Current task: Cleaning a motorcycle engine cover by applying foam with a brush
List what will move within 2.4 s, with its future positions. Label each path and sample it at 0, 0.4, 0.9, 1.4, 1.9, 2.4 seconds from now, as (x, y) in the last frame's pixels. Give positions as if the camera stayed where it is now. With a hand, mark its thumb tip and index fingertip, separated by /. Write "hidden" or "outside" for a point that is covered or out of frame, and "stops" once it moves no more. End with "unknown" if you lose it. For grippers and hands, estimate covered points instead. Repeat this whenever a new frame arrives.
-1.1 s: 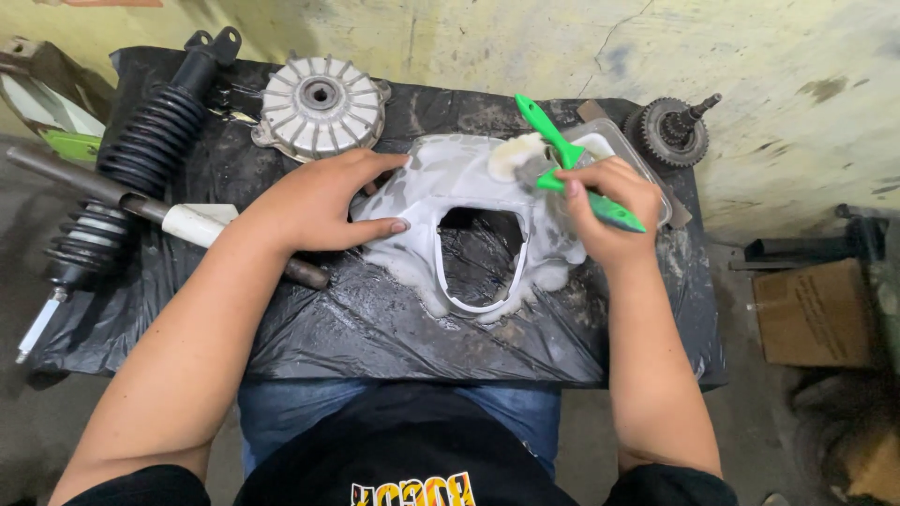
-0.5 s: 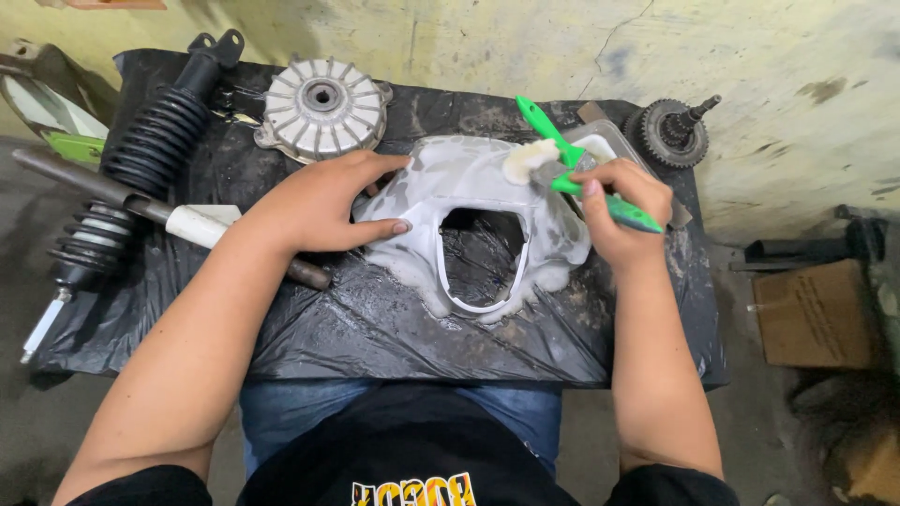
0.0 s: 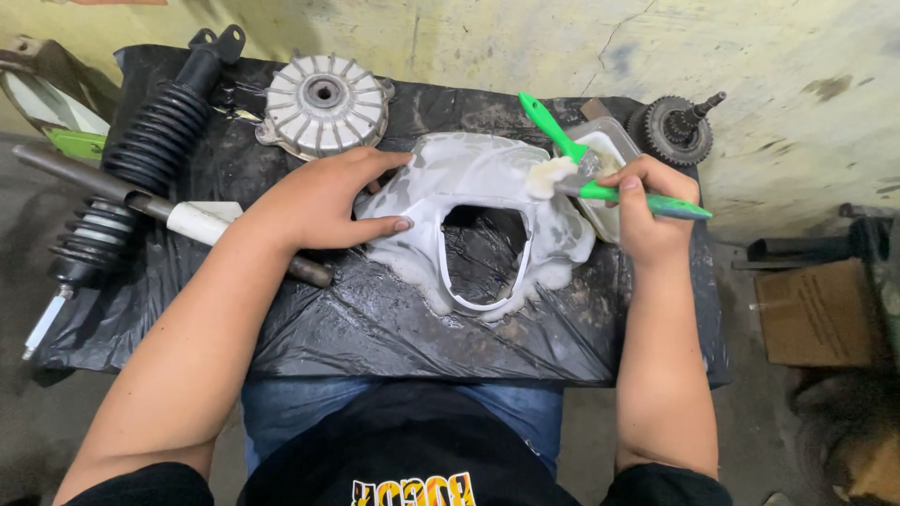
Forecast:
green-handled paintbrush: (613, 195) (595, 209) (561, 208) (559, 193) (578, 189) (599, 201)
right hand: (627, 174)/(606, 189) (610, 182)/(581, 197) (566, 199)/(551, 199) (563, 189)/(551, 186) (589, 179)/(570, 182) (614, 178)/(590, 194)

